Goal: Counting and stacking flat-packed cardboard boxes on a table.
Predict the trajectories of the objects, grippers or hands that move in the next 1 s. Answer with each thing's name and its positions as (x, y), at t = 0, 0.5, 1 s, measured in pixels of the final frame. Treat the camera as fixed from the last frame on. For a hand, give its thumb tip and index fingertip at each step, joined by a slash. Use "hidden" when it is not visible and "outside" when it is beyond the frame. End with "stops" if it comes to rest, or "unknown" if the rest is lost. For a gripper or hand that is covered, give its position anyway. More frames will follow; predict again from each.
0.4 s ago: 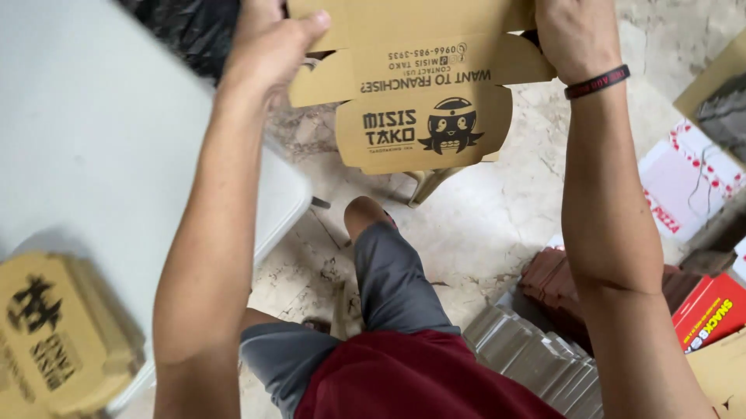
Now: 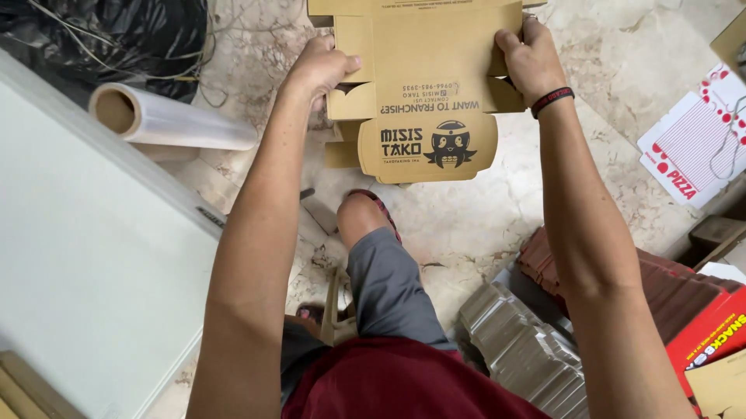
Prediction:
left hand: (354, 61)/(351, 54) (355, 58)/(350, 46) (335, 45)/(314, 37)
right hand: (503, 35)/(504, 37) (487, 34)/(488, 39) (535, 40)/(531, 28)

